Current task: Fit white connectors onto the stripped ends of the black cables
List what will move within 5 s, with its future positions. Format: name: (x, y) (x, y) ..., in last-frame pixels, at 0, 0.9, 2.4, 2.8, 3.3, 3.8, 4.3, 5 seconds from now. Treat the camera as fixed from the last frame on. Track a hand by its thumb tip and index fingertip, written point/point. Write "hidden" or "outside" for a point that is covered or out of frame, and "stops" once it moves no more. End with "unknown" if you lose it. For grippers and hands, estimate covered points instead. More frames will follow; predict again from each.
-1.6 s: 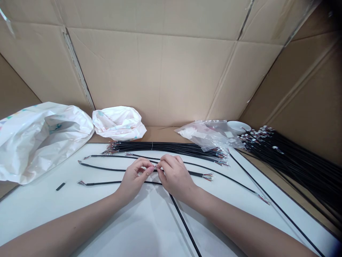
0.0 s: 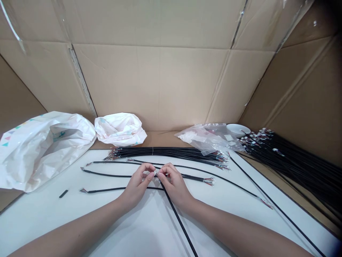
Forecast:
left hand: (154, 172)/(156, 172) (156, 175)/(157, 173) (158, 178)/(157, 175) stops

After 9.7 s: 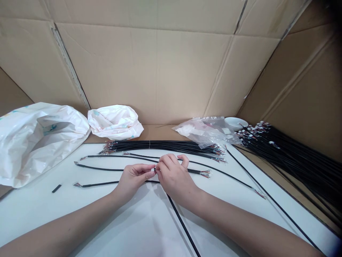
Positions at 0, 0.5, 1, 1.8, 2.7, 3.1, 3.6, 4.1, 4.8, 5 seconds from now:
right hand: (162, 168)/(160, 172) (163, 169)/(160, 173) (161, 169)/(159, 173) (163, 171)/(159, 175) (156, 166)/(157, 172) (154, 164)/(157, 169) (155, 164)/(158, 169) (159, 167)/(157, 170) (161, 167)/(159, 172) (162, 167)/(160, 172)

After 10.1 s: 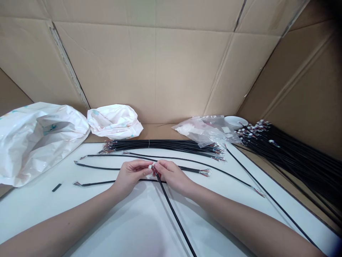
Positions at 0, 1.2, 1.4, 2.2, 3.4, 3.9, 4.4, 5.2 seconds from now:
black cable with stripped ends: (174, 212) (182, 211) (182, 210) (181, 210) (178, 210) (158, 188) outside hidden
small white connector: (150, 167) (145, 158) (147, 157) (144, 157) (143, 159) (162, 130) (181, 100) hidden
left hand: (152, 170)/(154, 166) (144, 156)/(146, 163) (147, 159)/(152, 161) (144, 156)/(147, 158) (141, 157)/(147, 160) (107, 132)/(113, 134) (151, 189)/(162, 185) (151, 178)/(155, 180)
right hand: (154, 163)/(154, 173) (152, 174)/(152, 179) (154, 171)/(150, 174) (151, 172)/(149, 177) (149, 174)/(146, 180) (148, 200)/(142, 194) (284, 125)/(268, 124) (221, 164)/(210, 157)

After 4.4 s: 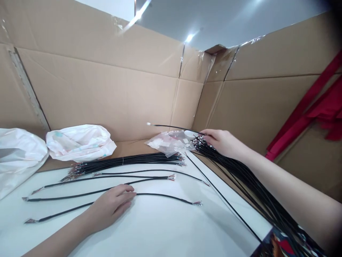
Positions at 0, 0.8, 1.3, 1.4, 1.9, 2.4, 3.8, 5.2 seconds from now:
black cable with stripped ends: (118, 196) (118, 196) (127, 181) (126, 182) (116, 184) (113, 186) (142, 199) (127, 198)
left hand: (127, 203)/(137, 198) (127, 193)/(131, 195) (121, 186)/(124, 181) (116, 184)/(121, 178) (100, 180)/(120, 171) (110, 181)/(126, 175) (138, 210)/(148, 202) (102, 199)/(104, 208)
right hand: (204, 138)/(199, 138) (181, 169)/(174, 164) (151, 180)/(150, 178) (153, 175)/(153, 173) (153, 177)/(151, 183) (167, 184)/(163, 187) (142, 168)/(140, 172) (182, 190)/(182, 187)

